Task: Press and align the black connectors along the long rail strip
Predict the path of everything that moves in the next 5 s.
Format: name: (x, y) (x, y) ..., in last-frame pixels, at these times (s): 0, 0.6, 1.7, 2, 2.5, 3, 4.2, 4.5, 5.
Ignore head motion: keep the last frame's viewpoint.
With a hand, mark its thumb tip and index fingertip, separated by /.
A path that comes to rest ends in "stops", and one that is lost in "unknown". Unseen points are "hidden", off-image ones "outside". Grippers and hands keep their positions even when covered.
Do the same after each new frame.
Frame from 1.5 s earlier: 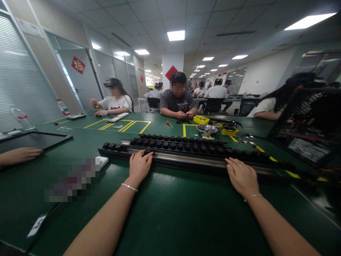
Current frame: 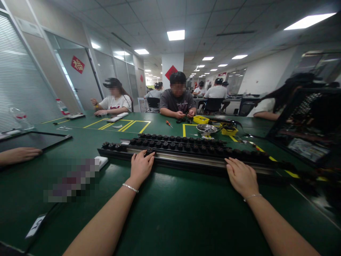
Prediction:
black round connector: (150, 151) (150, 151) (152, 152) (152, 152) (152, 153) (154, 153) (156, 153) stops

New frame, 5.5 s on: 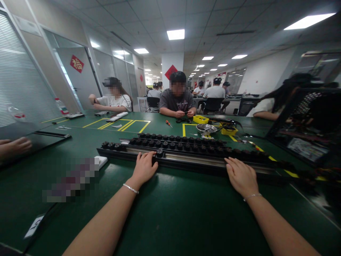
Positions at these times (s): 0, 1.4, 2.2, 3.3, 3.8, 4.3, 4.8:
black round connector: (160, 154) (164, 154) (166, 154) (167, 154) (168, 154) stops
left hand: (156, 162)/(157, 153) (159, 164)/(161, 154) (161, 165)/(162, 154) (162, 167)/(164, 157) (163, 169)/(165, 157) stops
right hand: (229, 165)/(224, 160) (229, 165)/(225, 160) (229, 165)/(225, 160) (229, 165)/(224, 160) (229, 165)/(224, 160) (213, 166)/(209, 159) (178, 165)/(172, 158)

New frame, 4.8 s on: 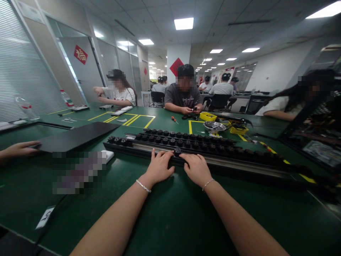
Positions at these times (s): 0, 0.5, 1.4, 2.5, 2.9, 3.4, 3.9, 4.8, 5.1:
black round connector: (177, 152) (179, 152) (184, 154) (187, 155) (188, 154) (191, 155) (194, 156) stops
right hand: (187, 163)/(180, 156) (186, 164)/(181, 157) (190, 165)/(186, 158) (194, 166)/(189, 159) (196, 166)/(191, 160) (198, 166)/(194, 160) (199, 166)/(197, 161) (203, 167)/(199, 161) (203, 167)/(199, 161)

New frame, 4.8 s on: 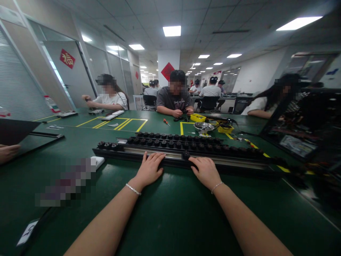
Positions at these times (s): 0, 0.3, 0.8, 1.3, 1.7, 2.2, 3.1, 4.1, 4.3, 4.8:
black round connector: (186, 155) (187, 155) (189, 155) (191, 156) (192, 156) (195, 156) (199, 157) (204, 157) (205, 158) (207, 158)
right hand: (193, 166)/(189, 160) (193, 166)/(190, 160) (194, 165)/(192, 161) (195, 165)/(194, 161) (196, 165)/(195, 162) (199, 164)/(198, 162) (205, 162)/(202, 163) (200, 157)/(202, 154) (201, 157)/(203, 154) (204, 158)/(206, 155)

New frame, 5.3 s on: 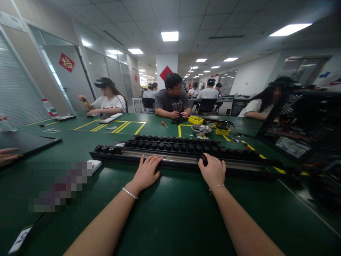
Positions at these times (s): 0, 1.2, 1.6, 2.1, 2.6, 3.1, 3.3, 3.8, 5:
black round connector: (204, 160) (208, 160) (209, 160) (209, 159) (210, 160) (212, 160) (214, 161) (218, 161) (223, 161)
right hand: (202, 160)/(203, 155) (204, 160)/(208, 155) (205, 160)/(209, 154) (206, 160)/(210, 154) (207, 160)/(210, 154) (210, 161)/(212, 154) (211, 161)/(212, 155) (216, 161)/(217, 156) (220, 162)/(222, 155)

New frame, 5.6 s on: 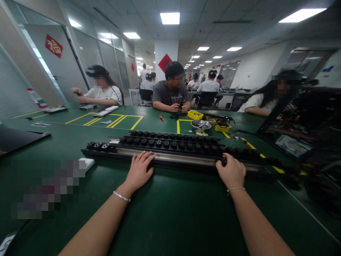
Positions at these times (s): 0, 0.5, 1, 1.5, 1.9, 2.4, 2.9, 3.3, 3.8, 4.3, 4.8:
black round connector: (224, 161) (224, 161) (227, 162) (230, 162) (233, 163) (235, 164) (239, 163) (242, 164) (246, 164) (250, 166) (253, 166)
right hand: (220, 161)/(223, 154) (222, 161)/(224, 155) (224, 162)/(226, 156) (226, 162)/(227, 156) (228, 162)/(231, 157) (231, 162)/(233, 157) (233, 162)/(235, 158) (237, 163)/(240, 159) (240, 163)/(244, 159) (243, 164)/(247, 160) (246, 164)/(251, 161)

